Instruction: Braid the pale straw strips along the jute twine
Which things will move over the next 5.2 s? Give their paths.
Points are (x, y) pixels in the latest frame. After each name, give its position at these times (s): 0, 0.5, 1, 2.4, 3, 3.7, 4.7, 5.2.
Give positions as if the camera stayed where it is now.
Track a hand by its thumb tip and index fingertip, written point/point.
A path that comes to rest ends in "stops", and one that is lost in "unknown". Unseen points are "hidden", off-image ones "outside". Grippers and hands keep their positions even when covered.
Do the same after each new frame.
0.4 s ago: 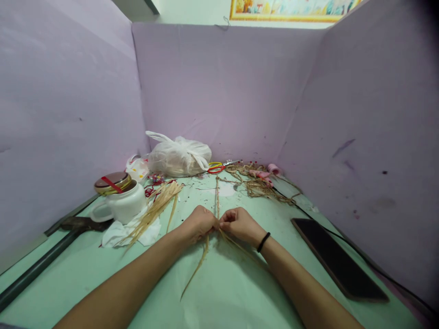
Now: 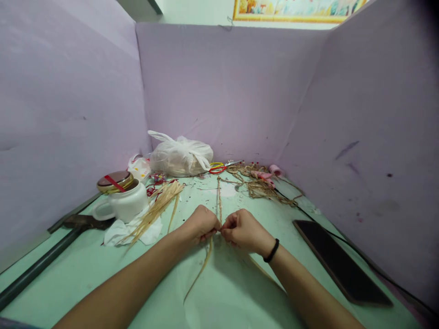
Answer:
straw and jute twine braid: (219, 228) (222, 228) (218, 226) (218, 226) (218, 230) (217, 226) (217, 219) (217, 227)
left hand: (219, 228)/(217, 229) (221, 227)/(218, 227) (220, 227)/(217, 231) (217, 231)/(212, 231) (216, 232)/(210, 229) (219, 230)/(211, 229) (220, 241)/(219, 250) (218, 231)/(216, 233)
right hand: (228, 234)/(225, 239) (225, 223)/(228, 229) (219, 228)/(222, 232) (220, 231)/(220, 233) (223, 237)/(220, 243) (222, 217)/(222, 223) (221, 233)/(222, 232) (218, 230)/(220, 230)

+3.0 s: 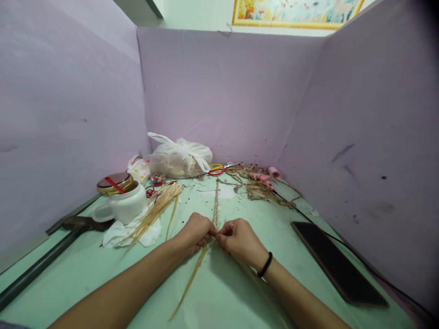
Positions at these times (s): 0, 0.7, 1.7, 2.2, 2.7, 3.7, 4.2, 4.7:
straw and jute twine braid: (216, 231) (216, 227) (215, 221) (215, 229) (216, 232) (216, 232) (217, 226) (216, 234)
left hand: (215, 234)/(208, 231) (218, 232)/(209, 231) (219, 243)/(217, 252) (216, 232)/(215, 235) (216, 235)/(210, 235) (214, 236)/(213, 243) (219, 231)/(214, 241) (215, 237)/(211, 238)
right hand: (221, 239)/(218, 244) (221, 219)/(221, 225) (219, 235)/(220, 233) (216, 232)/(218, 231) (220, 237)/(224, 242) (220, 234)/(222, 234) (218, 234)/(221, 234) (219, 239)/(218, 236)

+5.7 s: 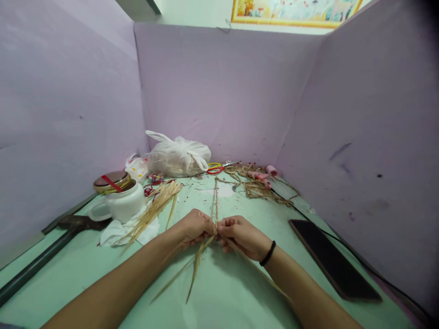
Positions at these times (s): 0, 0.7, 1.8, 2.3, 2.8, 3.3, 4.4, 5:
straw and jute twine braid: (216, 231) (215, 225) (216, 235) (216, 235) (216, 235) (217, 220) (230, 215) (228, 207)
left hand: (216, 232)/(213, 233) (214, 244)/(215, 251) (215, 237)/(210, 239) (215, 236)/(208, 235) (215, 235)/(209, 235) (215, 224)/(215, 228) (216, 229)/(218, 234) unknown
right hand: (216, 231)/(218, 235) (218, 235)/(218, 235) (221, 242)/(220, 248) (223, 220)/(229, 226) (229, 191)/(232, 195) (212, 173)/(220, 177) (213, 173)/(214, 176) (231, 163)/(233, 163)

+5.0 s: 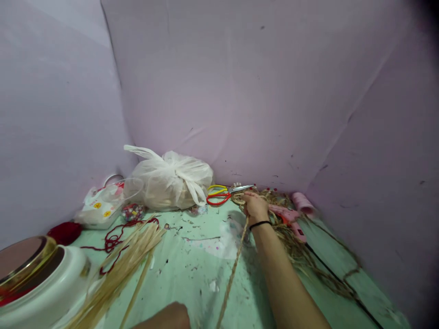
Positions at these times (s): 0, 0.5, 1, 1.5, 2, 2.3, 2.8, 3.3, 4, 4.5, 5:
straw and jute twine braid: (232, 274) (208, 247) (182, 216) (207, 213) (215, 222) (208, 220) (212, 218) (220, 218) (219, 219) (217, 216) (221, 218)
right hand: (240, 195)/(243, 194) (268, 187)/(271, 184) (205, 233)/(208, 231) (208, 207)/(214, 221) (216, 219)/(217, 215) (207, 218)/(213, 219) (217, 217)/(219, 216) (222, 216)/(220, 215) (218, 215)/(222, 210) (218, 219)/(222, 215) (221, 217)/(222, 216)

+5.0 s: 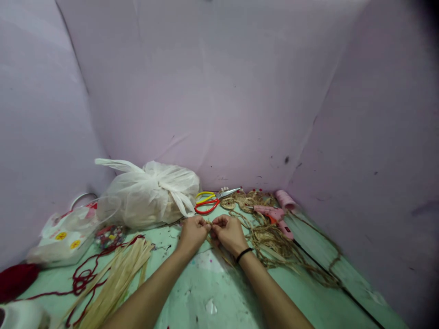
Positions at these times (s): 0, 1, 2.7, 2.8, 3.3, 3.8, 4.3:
straw and jute twine braid: (211, 227) (208, 224) (209, 228) (209, 228) (209, 229) (208, 227) (209, 237)
right hand: (211, 226)/(212, 225) (213, 225)/(209, 224) (226, 228)/(224, 230) (229, 227)/(227, 228) (210, 231)/(209, 232) (211, 231)/(207, 233) (207, 213)/(215, 219)

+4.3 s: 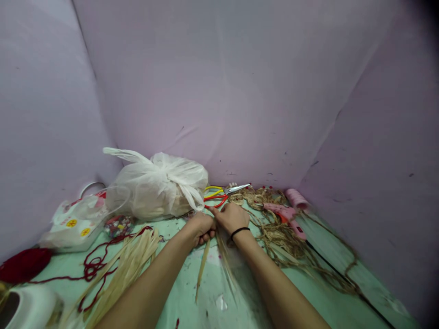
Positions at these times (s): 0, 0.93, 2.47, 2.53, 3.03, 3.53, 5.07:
straw and jute twine braid: (217, 232) (218, 234) (233, 254) (233, 254) (232, 256) (221, 235) (218, 226)
right hand: (215, 207)/(223, 214) (217, 215)/(219, 225) (220, 216)/(221, 216) (219, 217)/(219, 217) (216, 220)/(217, 219) (229, 225)/(223, 216) (240, 230)/(232, 228)

